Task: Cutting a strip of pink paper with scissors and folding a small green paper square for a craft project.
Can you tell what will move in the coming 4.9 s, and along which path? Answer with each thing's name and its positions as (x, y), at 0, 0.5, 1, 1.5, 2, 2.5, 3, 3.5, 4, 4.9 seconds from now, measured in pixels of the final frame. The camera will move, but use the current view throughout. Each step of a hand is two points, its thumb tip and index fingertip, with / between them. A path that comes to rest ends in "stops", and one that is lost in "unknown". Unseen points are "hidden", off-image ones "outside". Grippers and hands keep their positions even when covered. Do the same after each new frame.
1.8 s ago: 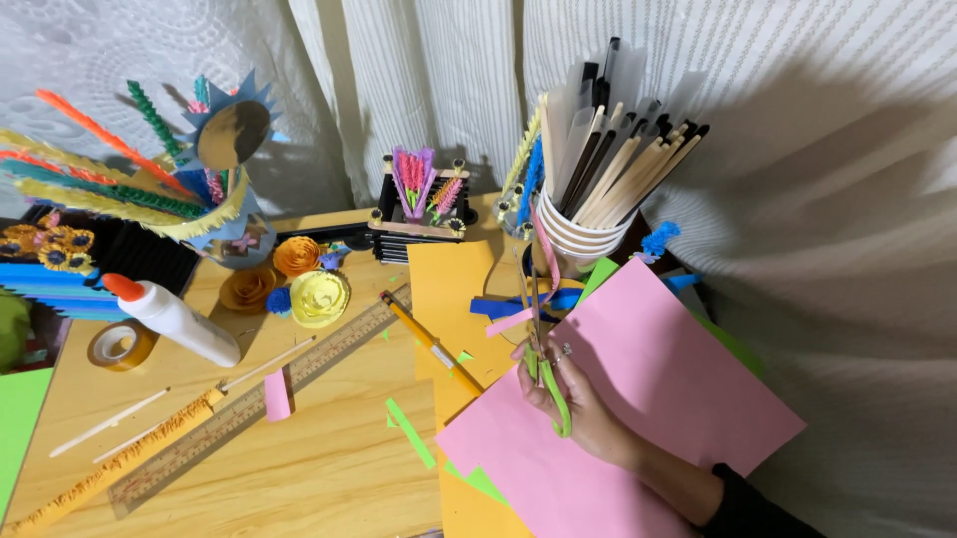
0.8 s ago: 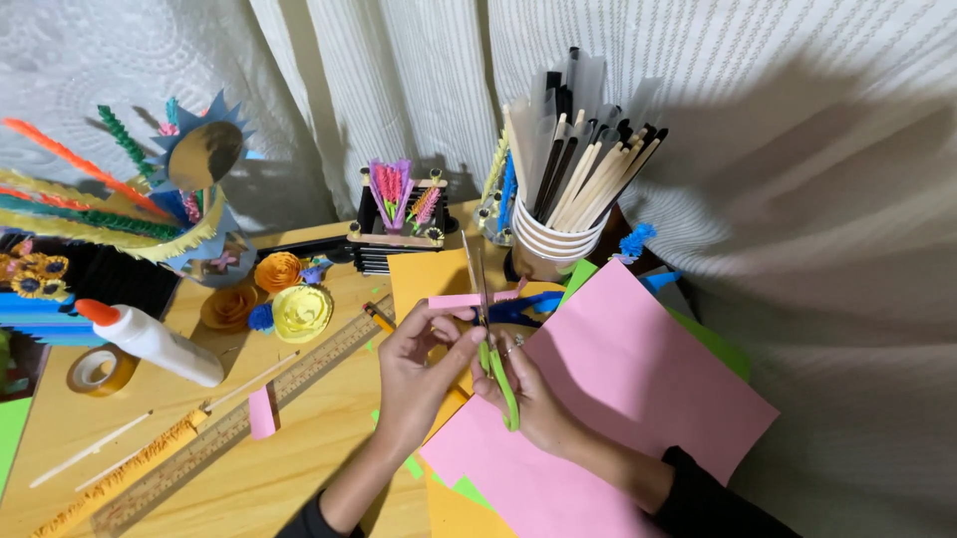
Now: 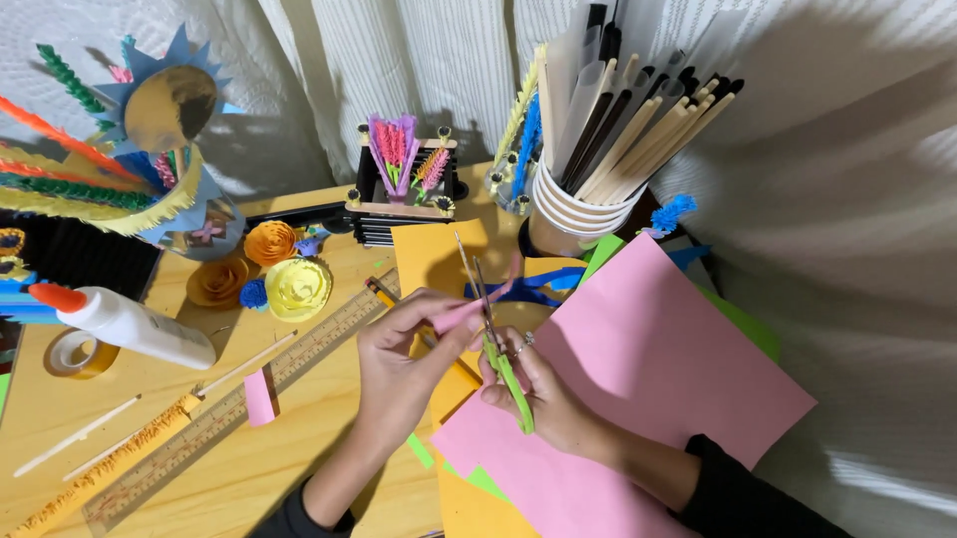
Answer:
left hand: (477, 322)/(476, 316) (475, 323)/(480, 337) (478, 327)/(485, 333) (476, 328)/(486, 335) (477, 328)/(485, 338) (475, 326)/(482, 336) (477, 327)/(482, 340) (475, 325)/(481, 323) stops
right hand: (479, 391)/(476, 353) (483, 399)/(474, 353) (481, 398)/(475, 349) (495, 405)/(470, 350) (486, 401)/(476, 338) (486, 404)/(473, 345) (481, 403)/(476, 345) (477, 398)/(483, 367) (490, 404)/(477, 344) (485, 403)/(470, 348)

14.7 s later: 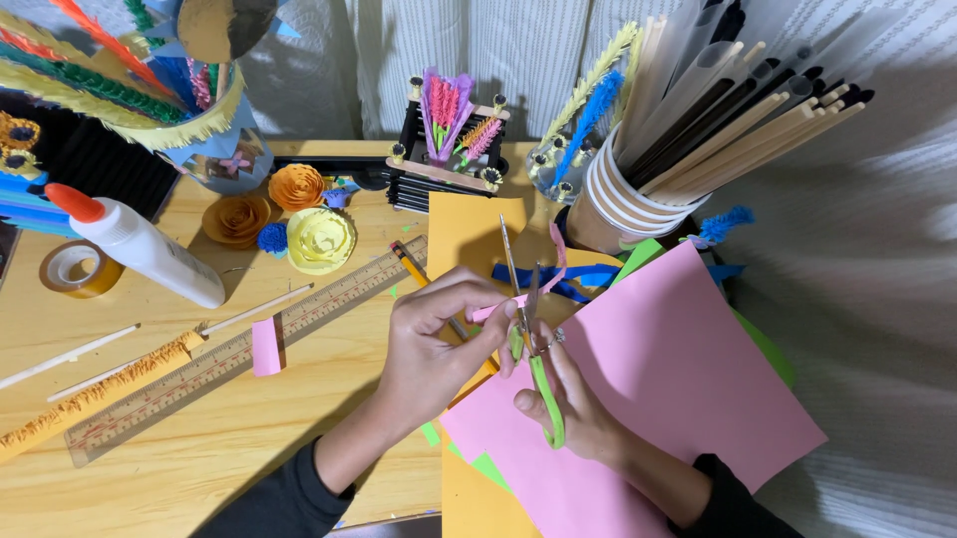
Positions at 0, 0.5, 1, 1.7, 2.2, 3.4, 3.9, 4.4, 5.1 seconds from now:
right hand: (518, 394)/(514, 316) (521, 395)/(508, 321) (509, 387)/(499, 338) (506, 386)/(506, 352) (515, 395)/(498, 335) (516, 389)/(502, 344) (511, 387)/(505, 354) (517, 389)/(500, 341) (525, 396)/(497, 325)

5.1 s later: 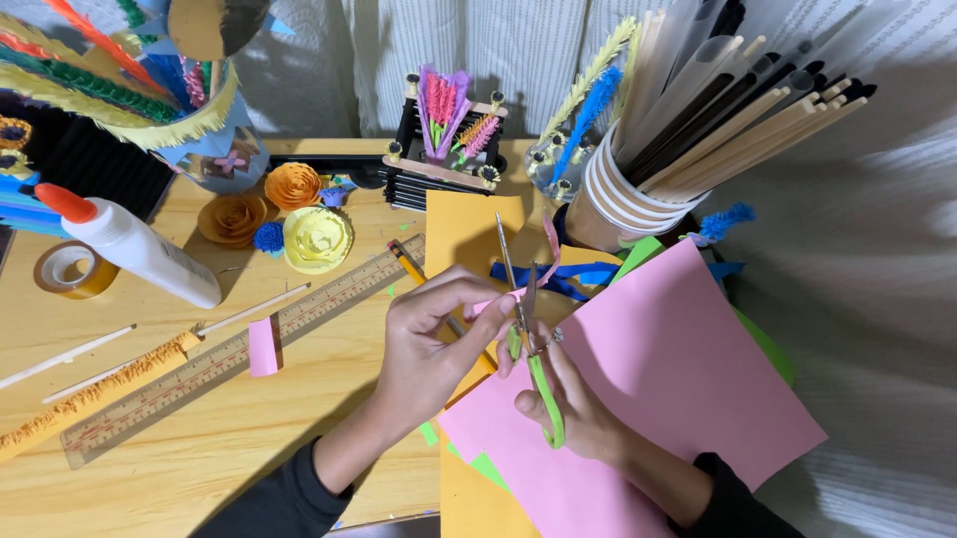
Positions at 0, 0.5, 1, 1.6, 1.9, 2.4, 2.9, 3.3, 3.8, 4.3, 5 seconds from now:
right hand: (523, 397)/(495, 325) (511, 388)/(500, 343) (516, 392)/(499, 342) (524, 398)/(495, 335) (513, 389)/(503, 348) (516, 393)/(499, 345) (510, 385)/(501, 341) (523, 396)/(500, 332) (509, 387)/(499, 342) (506, 387)/(499, 343) (517, 394)/(496, 341)

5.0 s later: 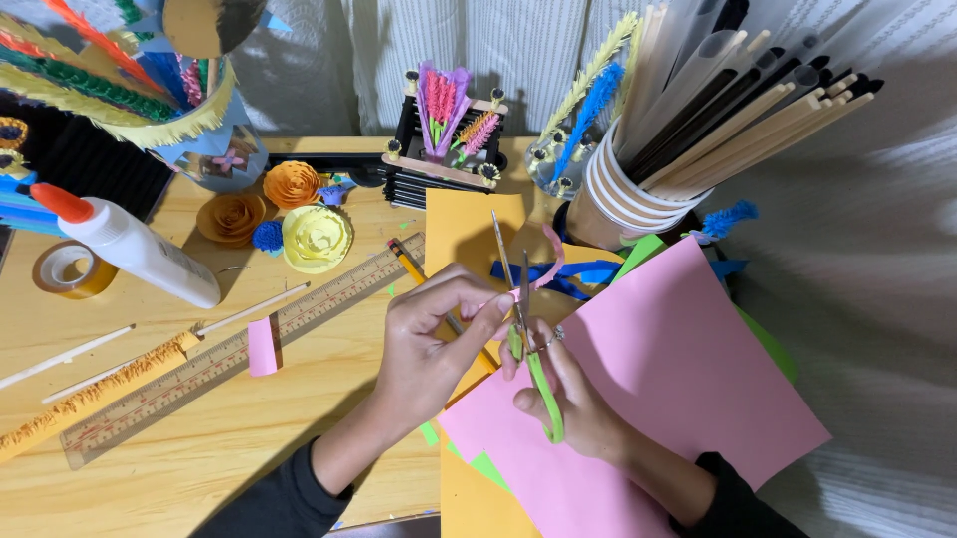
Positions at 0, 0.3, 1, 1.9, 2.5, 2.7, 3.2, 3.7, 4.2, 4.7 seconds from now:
right hand: (517, 395)/(496, 341) (511, 388)/(499, 344) (525, 396)/(498, 342) (522, 396)/(498, 330) (513, 391)/(501, 335) (508, 388)/(498, 343) (505, 388)/(497, 341) (517, 395)/(502, 323) (510, 386)/(501, 342) (515, 390)/(509, 318)

